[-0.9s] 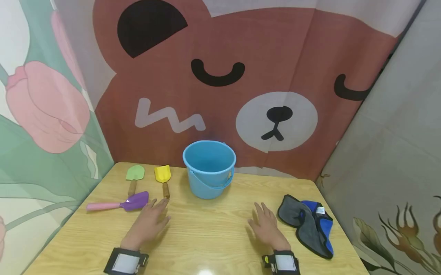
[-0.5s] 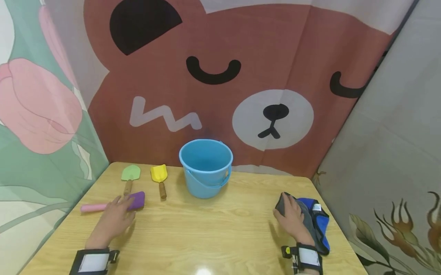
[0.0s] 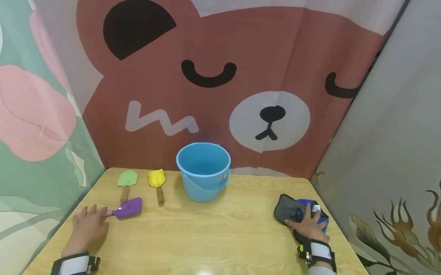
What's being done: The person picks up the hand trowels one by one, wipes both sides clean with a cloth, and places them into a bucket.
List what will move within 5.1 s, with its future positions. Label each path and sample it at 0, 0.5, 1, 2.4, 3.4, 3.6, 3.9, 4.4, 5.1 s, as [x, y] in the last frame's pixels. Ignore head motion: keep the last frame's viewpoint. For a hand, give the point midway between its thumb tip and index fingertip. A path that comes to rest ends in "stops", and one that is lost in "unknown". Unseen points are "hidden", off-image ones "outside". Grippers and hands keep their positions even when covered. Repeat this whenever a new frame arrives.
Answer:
purple trowel with pink handle: [114, 213] [116, 214] [116, 214] [188, 208] [200, 203] stops
gray and blue cloth: [302, 215] [300, 212] [291, 208] [243, 191] [220, 202] stops
left hand: [108, 215] [101, 220] [104, 222] [178, 208] [200, 207] stops
right hand: [299, 213] [296, 210] [297, 211] [254, 189] [227, 199] [222, 201] [214, 203] [216, 204] [218, 204]

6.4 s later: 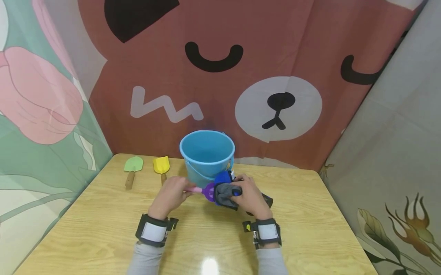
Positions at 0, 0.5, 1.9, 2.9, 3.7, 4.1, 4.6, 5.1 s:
gray and blue cloth: [232, 192] [241, 190] [227, 184] [222, 192] [223, 193] [224, 194] [228, 193] [230, 193]
right hand: [230, 192] [241, 190] [228, 179] [219, 190] [220, 194] [223, 195] [227, 194] [228, 193]

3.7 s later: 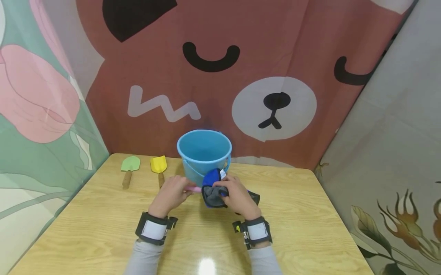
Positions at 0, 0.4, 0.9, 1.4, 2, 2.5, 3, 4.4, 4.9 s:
gray and blue cloth: [220, 191] [221, 192] [225, 191] [227, 191] [232, 190] [236, 191] [243, 190] [227, 188] [226, 188]
right hand: [218, 192] [220, 193] [224, 192] [226, 192] [231, 192] [235, 191] [242, 189] [226, 188] [227, 192]

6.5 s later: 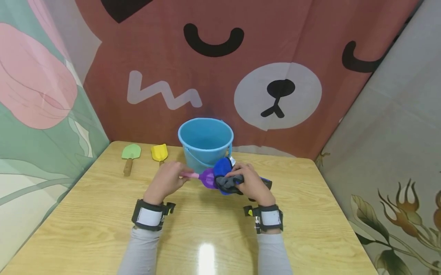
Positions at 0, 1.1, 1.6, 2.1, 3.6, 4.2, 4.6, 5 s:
gray and blue cloth: [232, 180] [247, 174] [234, 172] [224, 179] [227, 181] [230, 181] [234, 181] [241, 182]
left hand: [196, 177] [195, 176] [199, 179] [203, 182] [193, 179] [193, 179] [192, 177] [192, 175]
right hand: [234, 182] [246, 173] [233, 172] [225, 180] [230, 185] [233, 185] [236, 183] [243, 181]

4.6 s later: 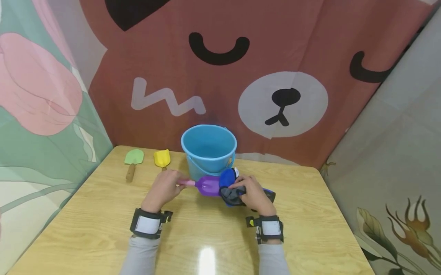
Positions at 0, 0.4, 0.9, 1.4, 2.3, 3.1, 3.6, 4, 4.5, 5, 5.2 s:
purple trowel with pink handle: [197, 184] [198, 182] [202, 185] [208, 189] [208, 191] [204, 189] [203, 188] [203, 188] [202, 186] stops
gray and blue cloth: [236, 190] [244, 191] [242, 185] [232, 186] [228, 191] [230, 191] [233, 192] [237, 192] [239, 193] [249, 195] [250, 190]
left hand: [194, 185] [194, 184] [197, 186] [203, 189] [204, 192] [198, 189] [199, 188] [198, 188] stops
right hand: [239, 192] [246, 190] [242, 184] [232, 186] [229, 194] [231, 193] [234, 194] [238, 194] [241, 194] [248, 193] [250, 189]

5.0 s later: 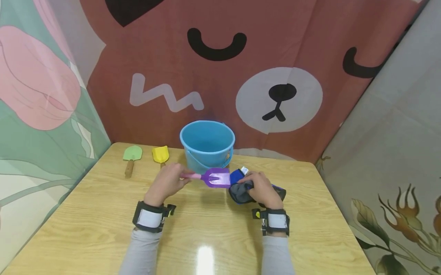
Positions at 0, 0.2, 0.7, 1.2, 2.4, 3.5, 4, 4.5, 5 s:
gray and blue cloth: [247, 189] [248, 184] [238, 176] [228, 180] [229, 182] [240, 182] [244, 176] [235, 178] [228, 184]
right hand: [246, 187] [248, 183] [237, 175] [228, 180] [232, 185] [240, 183] [244, 177] [234, 178] [230, 184]

